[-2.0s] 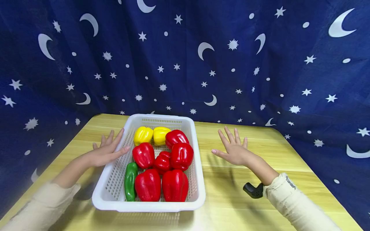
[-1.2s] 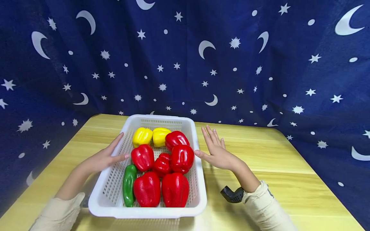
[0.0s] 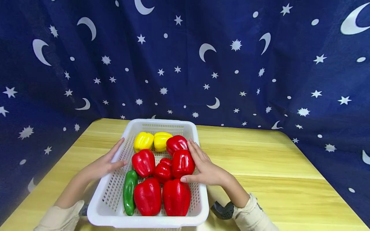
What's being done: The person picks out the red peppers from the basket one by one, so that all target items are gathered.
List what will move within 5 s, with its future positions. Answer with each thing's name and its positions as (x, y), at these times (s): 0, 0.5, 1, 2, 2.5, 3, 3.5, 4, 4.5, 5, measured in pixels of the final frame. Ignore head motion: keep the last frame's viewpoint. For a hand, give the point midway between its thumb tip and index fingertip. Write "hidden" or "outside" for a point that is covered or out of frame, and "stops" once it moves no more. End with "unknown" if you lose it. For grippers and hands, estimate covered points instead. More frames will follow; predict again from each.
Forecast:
red bell pepper: (183, 163) (183, 163) (183, 164) (187, 159) (196, 150) (203, 145) (208, 143) (211, 142) (213, 145) (212, 147)
right hand: (189, 160) (188, 162) (187, 163) (191, 158) (200, 151) (208, 145) (211, 144) (214, 143) (216, 145) (214, 148)

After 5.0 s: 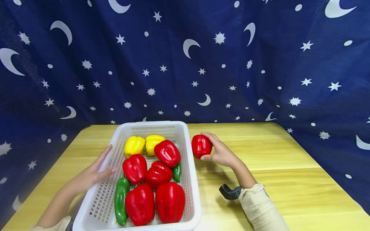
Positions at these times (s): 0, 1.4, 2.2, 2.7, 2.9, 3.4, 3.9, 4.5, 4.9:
right hand: (205, 147) (210, 149) (192, 135) (178, 142) (174, 146) (171, 151) stops

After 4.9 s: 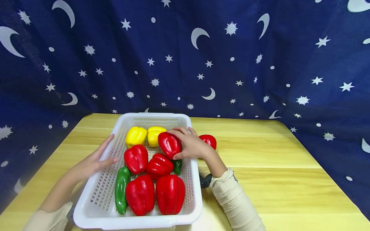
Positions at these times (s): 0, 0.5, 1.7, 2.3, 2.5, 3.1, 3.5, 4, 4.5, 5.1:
red bell pepper: (169, 145) (170, 143) (185, 129) (195, 128) (198, 128) (213, 132) (222, 134) (232, 138) (233, 143) (233, 144)
right hand: (173, 146) (173, 144) (191, 130) (201, 130) (205, 130) (221, 133) (230, 136) (239, 140) (239, 144) (239, 146)

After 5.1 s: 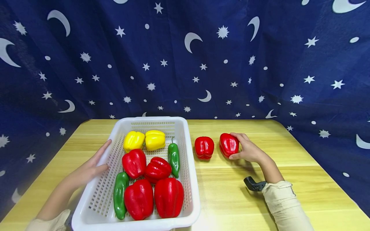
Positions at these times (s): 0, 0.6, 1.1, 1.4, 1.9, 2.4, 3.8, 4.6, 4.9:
red bell pepper: (230, 145) (229, 146) (228, 148) (228, 148) (223, 150) stops
right hand: (236, 147) (237, 148) (235, 149) (235, 147) (229, 143) (201, 121) (139, 148) (136, 164) (135, 164)

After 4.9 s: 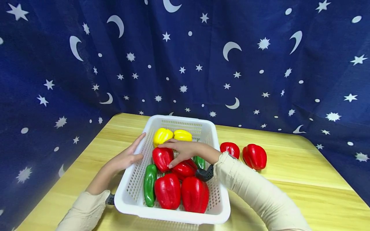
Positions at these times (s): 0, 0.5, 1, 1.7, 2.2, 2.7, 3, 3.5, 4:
red bell pepper: (162, 158) (162, 158) (162, 157) (163, 157) (166, 153) (175, 146) (185, 142) (207, 136) (236, 134)
right hand: (166, 159) (165, 158) (164, 159) (165, 157) (169, 153) (179, 146) (189, 142) (214, 137) (244, 135)

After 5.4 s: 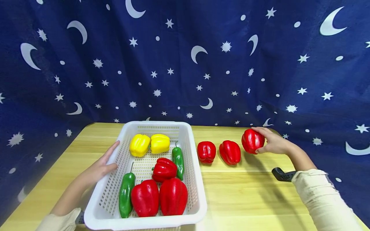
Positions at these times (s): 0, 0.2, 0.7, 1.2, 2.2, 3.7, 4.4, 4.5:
red bell pepper: (253, 141) (254, 145) (253, 153) stops
right hand: (260, 142) (261, 146) (259, 154) (260, 156) (261, 157) (174, 163) (167, 172) (168, 172)

